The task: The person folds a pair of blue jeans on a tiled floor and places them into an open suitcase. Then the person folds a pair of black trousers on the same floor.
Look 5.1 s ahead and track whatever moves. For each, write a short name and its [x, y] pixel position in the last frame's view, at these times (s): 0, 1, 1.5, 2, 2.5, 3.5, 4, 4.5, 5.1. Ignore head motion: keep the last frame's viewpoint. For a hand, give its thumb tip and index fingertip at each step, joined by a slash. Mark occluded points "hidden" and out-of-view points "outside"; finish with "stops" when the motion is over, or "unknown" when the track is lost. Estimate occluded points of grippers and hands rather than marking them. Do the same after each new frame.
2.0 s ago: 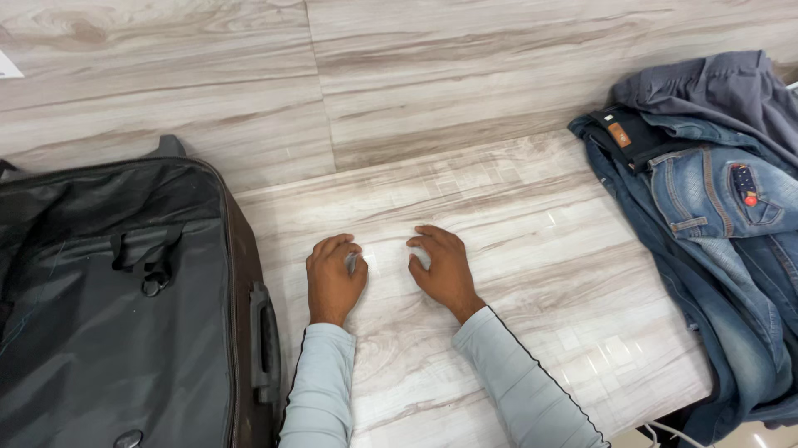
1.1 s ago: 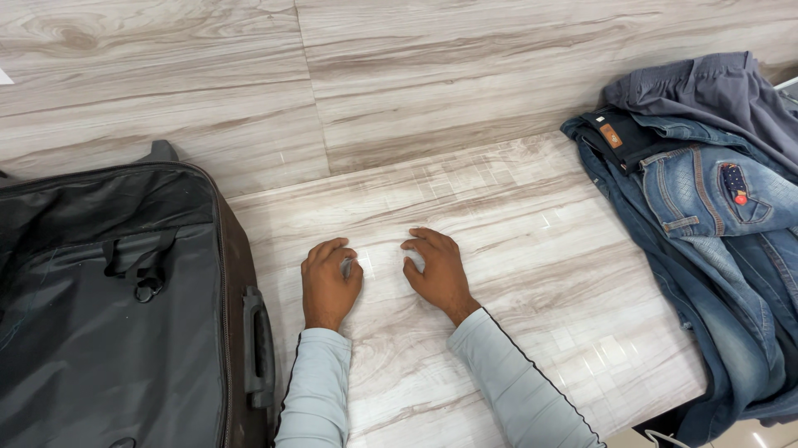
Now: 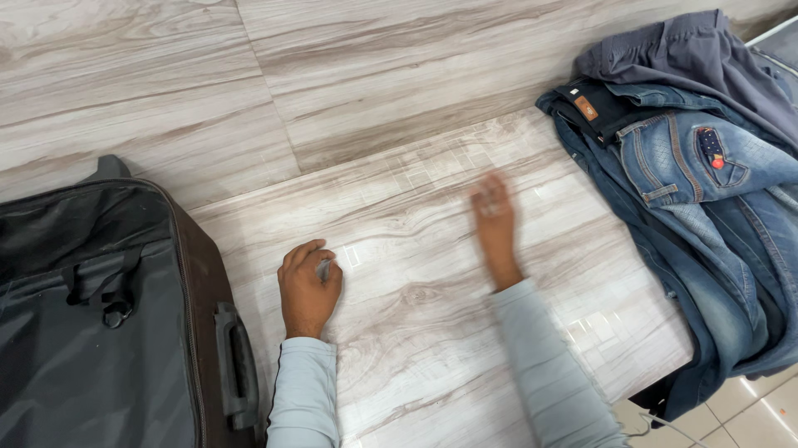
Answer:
blue jeans with red pocket patch: [721, 205] [678, 110] [423, 207] [450, 257] [424, 243] [413, 230] [434, 164] [400, 165] [367, 197]
black trousers with brown label: [607, 115] [559, 138] [382, 344] [407, 323] [407, 323] [407, 323] [597, 224] [534, 238] [534, 238]
left hand: [335, 263]/[334, 258] [335, 260]/[333, 253] [370, 252]/[357, 192] [335, 227]/[317, 183] [293, 214]/[224, 143] [241, 226]/[146, 205] [259, 218]/[181, 167] [244, 218]/[153, 177] [257, 224]/[192, 158]
right hand: [470, 188]/[486, 165] [738, 73]/[713, 42] outside/[438, 10] [423, 159]/[417, 143] [413, 325]/[393, 305] [543, 271]/[559, 238] [611, 152]/[625, 116] [599, 188]/[585, 139] [408, 187]/[409, 142]

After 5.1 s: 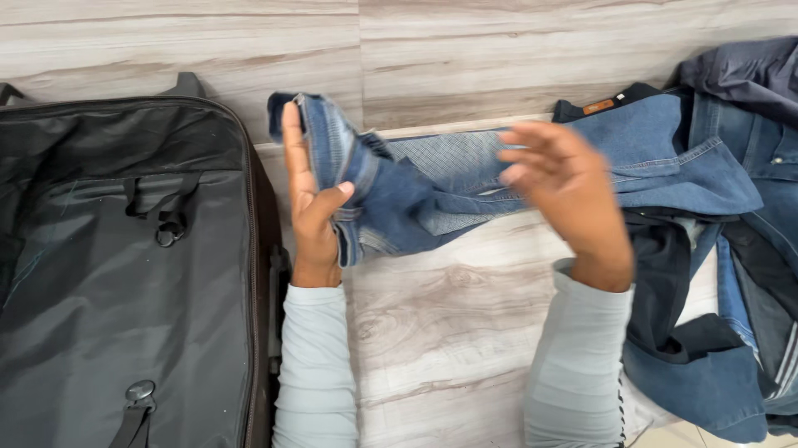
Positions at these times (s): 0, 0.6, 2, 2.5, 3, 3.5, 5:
blue jeans with red pocket patch: [468, 180] [487, 169] [482, 177] [470, 184] [529, 172] [544, 172] [389, 168]
left hand: [342, 185]/[285, 101] [311, 151]/[319, 144] [341, 199]/[349, 192] [327, 220]/[306, 155] [363, 271]/[415, 238] [367, 217]/[387, 166] [168, 201]/[92, 195]
right hand: [503, 177]/[514, 129] [443, 236]/[421, 206] [475, 274]/[417, 261] [467, 271]/[419, 261] [445, 248]/[429, 240] [422, 216]/[421, 189] [574, 116]/[561, 93]

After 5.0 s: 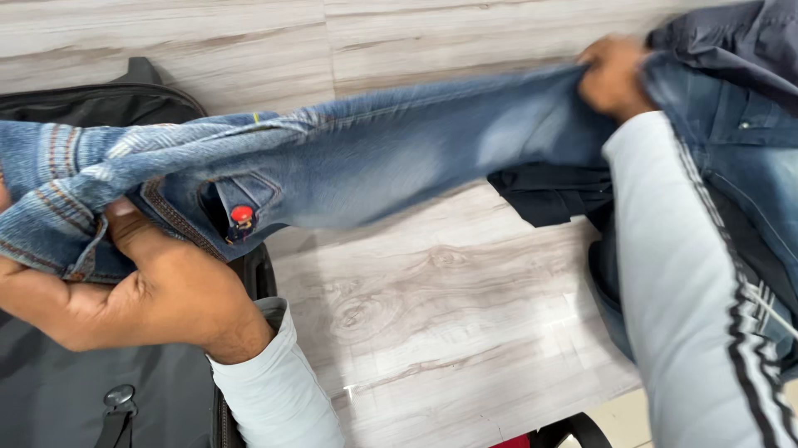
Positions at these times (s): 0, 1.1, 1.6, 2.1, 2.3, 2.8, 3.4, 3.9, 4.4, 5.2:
blue jeans with red pocket patch: [368, 156] [347, 203] [330, 225] [320, 238] [349, 237] [402, 226] [526, 223] [478, 209] [476, 193] [475, 196]
black trousers with brown label: [561, 193] [631, 202] [686, 137] [647, 117] stops
left hand: [116, 206]/[14, 207] [69, 238]/[25, 277] unknown
right hand: [561, 91]/[548, 66] [534, 211]/[535, 191] [616, 168]/[627, 164] [535, 184]/[550, 147] [562, 152]/[580, 141] [688, 122]/[698, 110] [745, 139]/[743, 122] [485, 214]/[498, 174] [486, 188]/[494, 158] [776, 197]/[790, 214]

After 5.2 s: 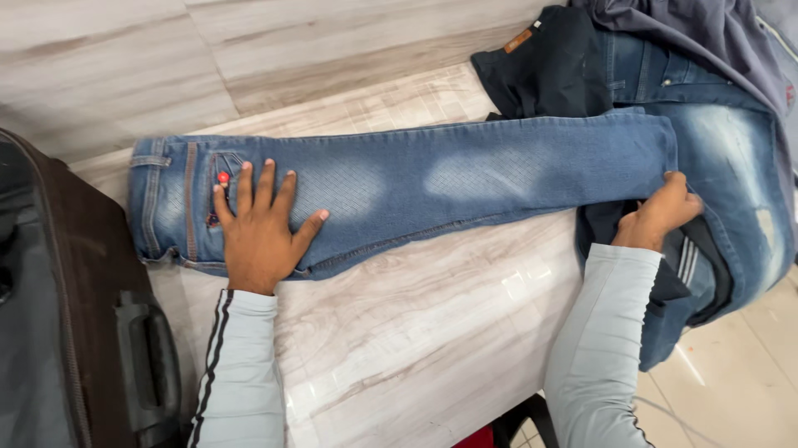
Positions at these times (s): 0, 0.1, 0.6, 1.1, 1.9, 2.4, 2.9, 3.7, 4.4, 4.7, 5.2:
blue jeans with red pocket patch: [399, 187] [406, 192] [410, 194] [404, 197] [401, 187] [371, 205] [359, 207] [341, 210] [341, 207] [338, 212] [346, 204]
left hand: [329, 216]/[292, 178] [329, 215]/[294, 179] [321, 209]/[293, 178] [329, 214]/[328, 192] [437, 215]/[427, 193] [435, 215]/[429, 192] [410, 161]/[448, 160] [388, 161]/[420, 163] [407, 163]/[417, 149] [444, 138]/[451, 119] [452, 168]/[427, 144]
right hand: [684, 156]/[698, 170] [679, 157]/[665, 159] [681, 150]/[698, 140] [670, 170]/[682, 159] [673, 174]/[691, 169] [575, 147]/[594, 125] [531, 161]/[530, 125] [495, 149]/[481, 131] [500, 186]/[501, 121] [481, 229]/[508, 139] [543, 195]/[552, 165]

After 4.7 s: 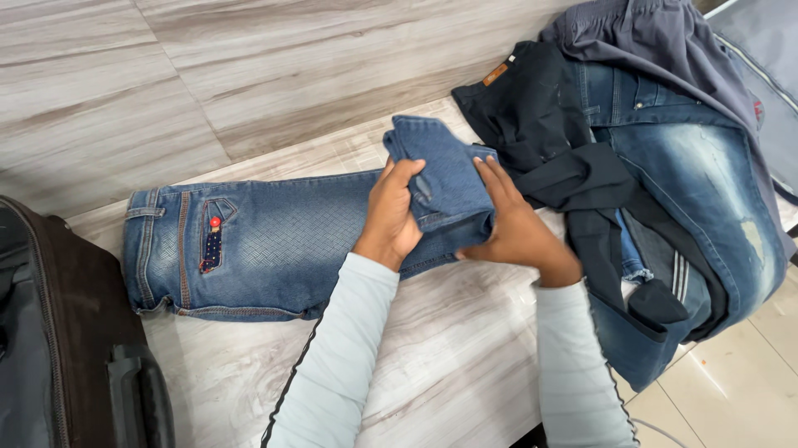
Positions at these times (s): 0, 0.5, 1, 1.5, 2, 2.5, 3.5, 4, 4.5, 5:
black trousers with brown label: [549, 134] [549, 134] [546, 128] [556, 116] [543, 122] stops
left hand: [419, 163]/[425, 144] [433, 190]/[408, 168] [439, 204]/[426, 162] [442, 223]/[450, 195] [435, 219]/[448, 190] [433, 211]/[446, 191] [420, 217]/[435, 188] [422, 212]/[434, 192] [442, 221]/[450, 206] [436, 219]/[446, 207]
right hand: [466, 249]/[482, 159] [525, 210]/[530, 180] [504, 206]/[527, 166] [550, 162]/[550, 136] [524, 163]/[529, 154] [533, 182]/[515, 164] [480, 160]/[479, 155] [492, 142]/[491, 136] [507, 221]/[515, 181] [528, 211]/[528, 195]

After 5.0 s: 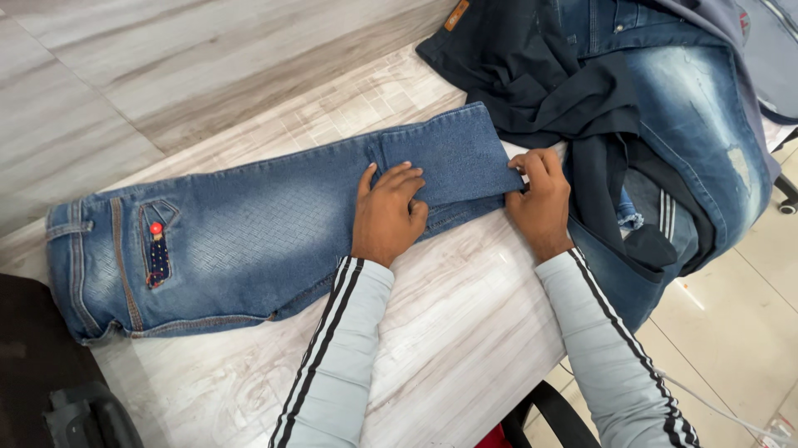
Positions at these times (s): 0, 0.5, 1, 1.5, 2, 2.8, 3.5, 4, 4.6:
blue jeans with red pocket patch: [293, 228] [292, 232] [295, 234] [293, 236] [290, 236] [300, 235] [302, 237] [372, 240] [353, 234]
left hand: [413, 201]/[422, 186] [386, 178]/[383, 140] [385, 185]/[379, 144] [371, 179]/[361, 141] [367, 189]/[362, 139] [395, 185]/[389, 152] [396, 191]/[389, 164] [467, 209]/[463, 168] [309, 163]/[382, 168]
right hand: [511, 181]/[510, 164] [469, 142]/[472, 111] [401, 190]/[408, 158] [406, 202]/[401, 172] [405, 186]/[405, 157] [400, 185]/[393, 156] [501, 175]/[504, 167] [536, 140]/[529, 102] [421, 133]/[421, 104]

